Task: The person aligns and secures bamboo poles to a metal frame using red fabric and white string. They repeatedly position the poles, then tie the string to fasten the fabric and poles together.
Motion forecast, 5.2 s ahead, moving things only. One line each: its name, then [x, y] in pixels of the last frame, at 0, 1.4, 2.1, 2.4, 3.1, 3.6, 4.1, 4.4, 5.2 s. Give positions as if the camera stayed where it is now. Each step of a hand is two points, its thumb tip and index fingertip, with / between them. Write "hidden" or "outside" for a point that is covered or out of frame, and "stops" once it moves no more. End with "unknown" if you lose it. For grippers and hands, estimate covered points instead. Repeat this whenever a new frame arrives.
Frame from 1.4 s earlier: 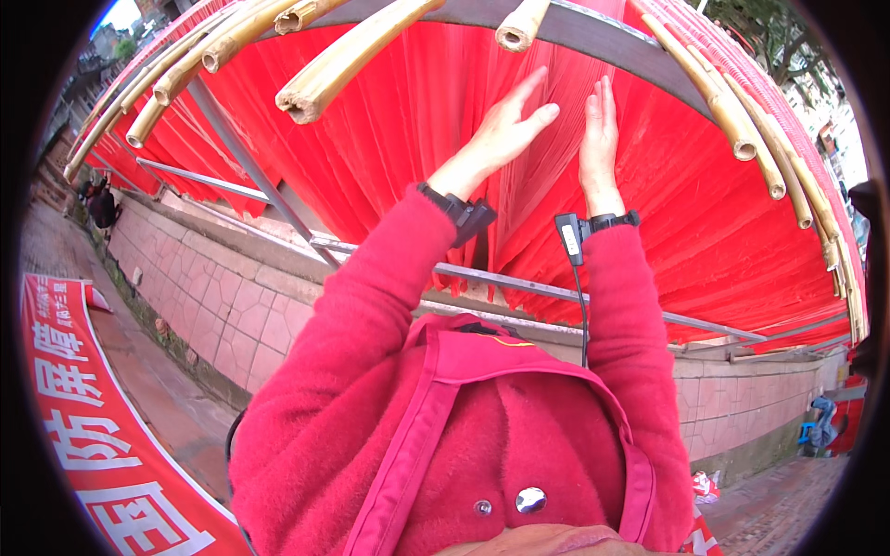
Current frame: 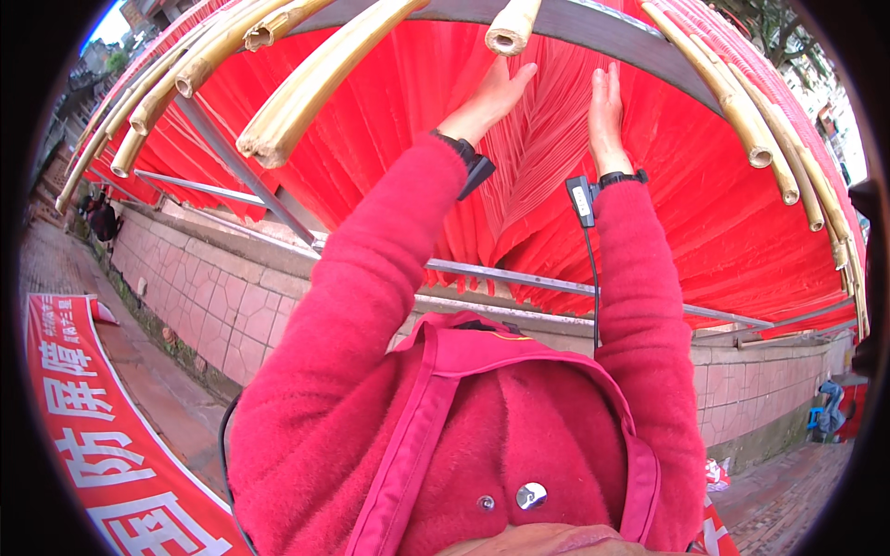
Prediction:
left hand: [543, 65]/[505, 33] [496, 139]/[489, 102] [566, 145]/[557, 113] [578, 147]/[568, 109] [629, 117]/[622, 84] [598, 98]/[601, 72] [589, 102]/[586, 74] [604, 125]/[601, 90] [596, 130]/[600, 90]
right hand: [599, 69]/[610, 62] [581, 130]/[593, 126] [578, 153]/[572, 138] [604, 161]/[616, 138] [613, 129]/[611, 112] [598, 121]/[598, 99] [621, 122]/[642, 105] [610, 123]/[624, 103] [731, 112]/[746, 51]

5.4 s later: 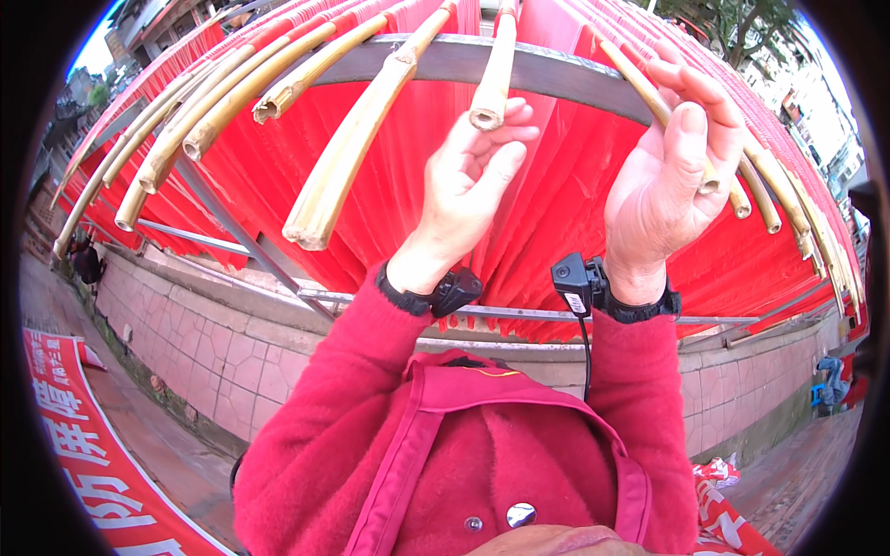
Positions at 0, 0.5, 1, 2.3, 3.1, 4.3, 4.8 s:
pale bamboo pole draped with red fabric: [496, 72] [496, 72] [483, 63] [475, 51] [488, 63] [472, 72] [472, 72]
left hand: [521, 150]/[518, 103] [488, 130]/[494, 74] [432, 58]/[496, 50] [427, 65]/[469, 60] [528, 103]/[536, 57] [507, 239]/[504, 214] [512, 223]/[512, 195]
right hand: [693, 119]/[697, 67] [500, 156]/[547, 98] [421, 76]/[441, 90] [424, 51]/[435, 75] [507, 148]/[515, 98] [531, 282]/[531, 243] [525, 237]/[532, 193]

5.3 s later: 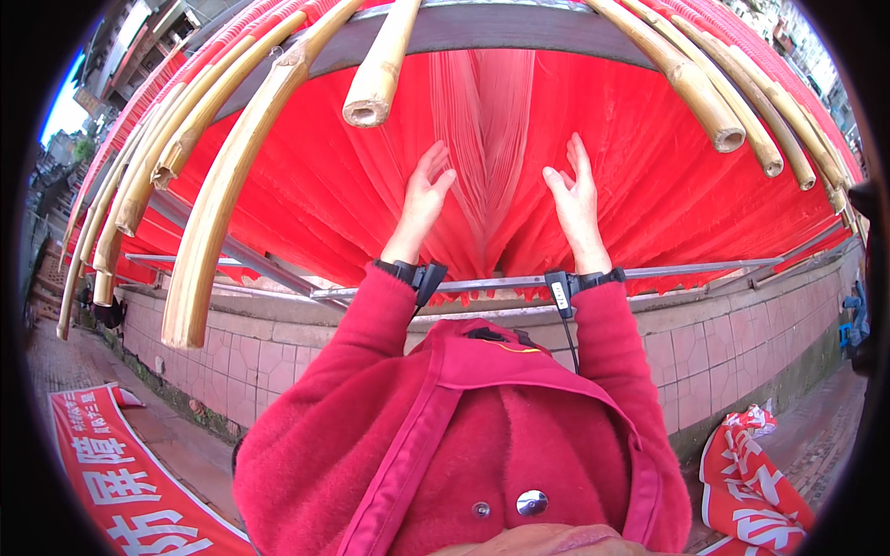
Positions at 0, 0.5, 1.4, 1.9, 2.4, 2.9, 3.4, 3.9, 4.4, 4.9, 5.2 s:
left hand: [454, 171]/[441, 141] [496, 177]/[480, 144] [454, 135]/[453, 131] [502, 149]/[499, 130] [518, 134]/[510, 87] [502, 91]/[508, 51] [483, 78]/[465, 42] [472, 90]/[448, 69] [481, 105]/[468, 80] [492, 152]/[472, 126] [466, 152]/[442, 126]
right hand: [548, 168]/[575, 135] [529, 183]/[535, 142] [571, 158]/[591, 118] [515, 168]/[523, 124] [594, 134]/[600, 84] [615, 122]/[629, 74] [537, 110]/[521, 65] [517, 72]/[517, 71] [517, 78]/[520, 70] [523, 117]/[516, 106] [540, 114]/[539, 101]

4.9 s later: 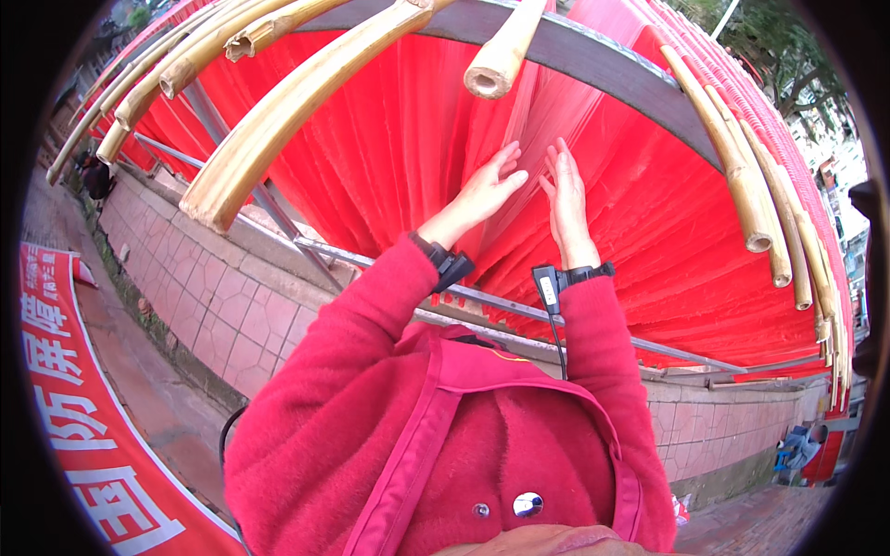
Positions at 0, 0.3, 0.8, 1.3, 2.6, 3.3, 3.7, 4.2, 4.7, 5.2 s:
wide-ended bamboo pole draped with red fabric: [723, 143] [723, 143] [723, 143] [723, 143] [571, 32] [564, 27] [576, 31] [594, 41] [593, 69] [593, 69]
left hand: [525, 172]/[515, 140] [500, 163]/[487, 130] [502, 181]/[498, 152] [544, 196]/[549, 155] [541, 142]/[542, 83] [544, 120]/[538, 66] [544, 132]/[540, 79] [533, 159]/[536, 107] [516, 190]/[522, 153] [536, 231]/[539, 205]
right hand: [567, 152]/[562, 139] [583, 156]/[585, 143] [561, 171]/[565, 155] [636, 225]/[685, 167] [498, 44]/[535, 13] [504, 67]/[502, 90] [547, 47]/[545, 105] [518, 103]/[558, 93] [551, 195]/[547, 166] [559, 227]/[580, 191]

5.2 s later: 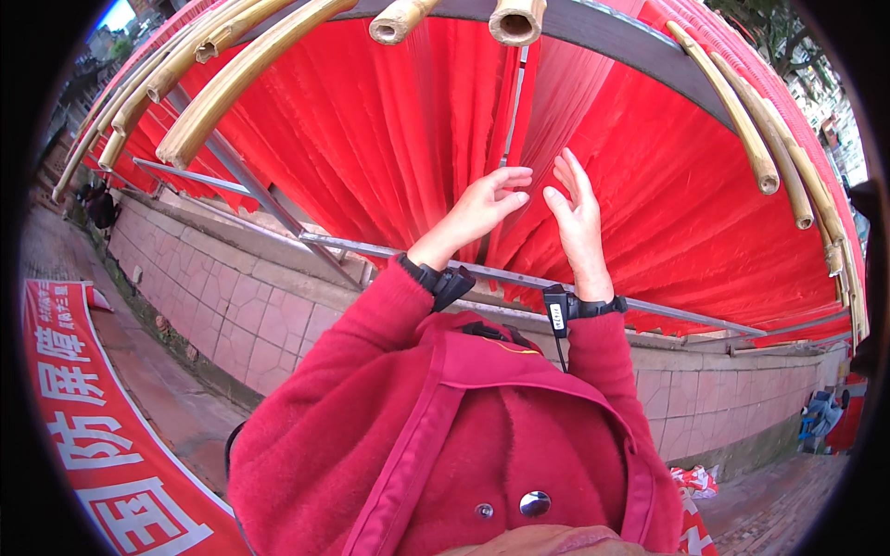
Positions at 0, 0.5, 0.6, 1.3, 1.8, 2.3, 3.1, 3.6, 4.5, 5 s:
yellow bamboo pole draped with red fabric: [730, 104] [730, 104] [730, 104] [730, 104] [730, 104] [730, 104] [730, 104] [730, 104] [692, 79] [638, 52]
left hand: [527, 195]/[529, 169] [491, 153]/[471, 116] [481, 153]/[462, 116] [565, 189]/[549, 146] [523, 178]/[513, 173] [533, 218]/[521, 199] [519, 195]/[519, 185] [559, 190]/[565, 156] [466, 4]/outside [490, 37]/outside
right hand: [550, 187]/[568, 150] [580, 189]/[609, 163] [587, 192]/[613, 167] [582, 229]/[574, 229] [599, 242]/[592, 247] [601, 258]/[594, 261] [591, 285]/[583, 286] [585, 295]/[579, 293] [690, 95]/[692, 37] [558, 18]/[579, 13]

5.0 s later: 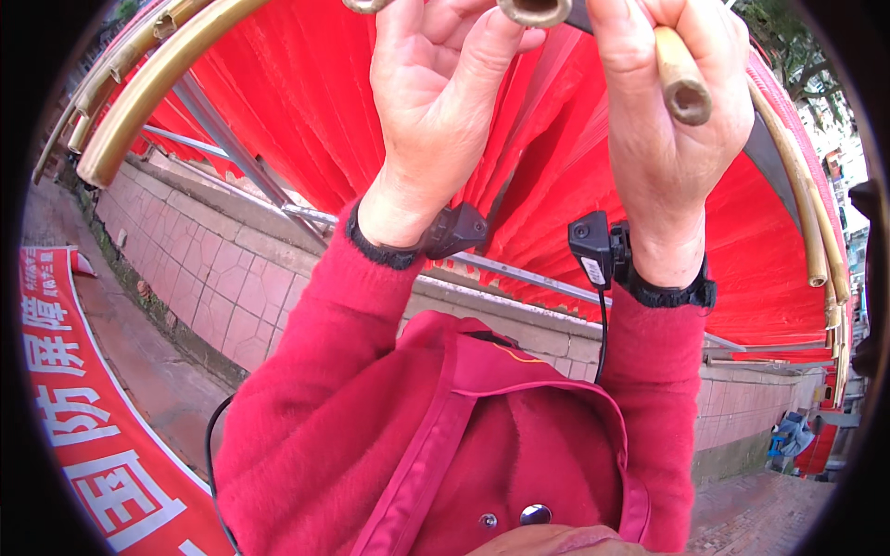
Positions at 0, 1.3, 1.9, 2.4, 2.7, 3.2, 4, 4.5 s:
yellow bamboo pole draped with red fabric: [673, 58] [659, 73] [645, 52] [634, 37] [641, 35] [627, 33] [631, 23] [623, 21]
slender tan bamboo pole draped with red fabric: [797, 174] [797, 174] [797, 174] [797, 174] [797, 174] [812, 191] [782, 137] [761, 130]
left hand: [503, 14]/outside [591, 125]/outside [693, 133]/[699, 8] [719, 45]/[701, 57] [729, 75]/[745, 78] [739, 56]/[706, 54] outside/[737, 11] outside
right hand: [589, 4]/[617, 2] [582, 16]/[610, 49] [621, 102]/[677, 39] [726, 191]/[749, 159] [762, 212]/[810, 195] [826, 247]/[822, 170] [762, 143]/[766, 94] [757, 181]/[790, 133]

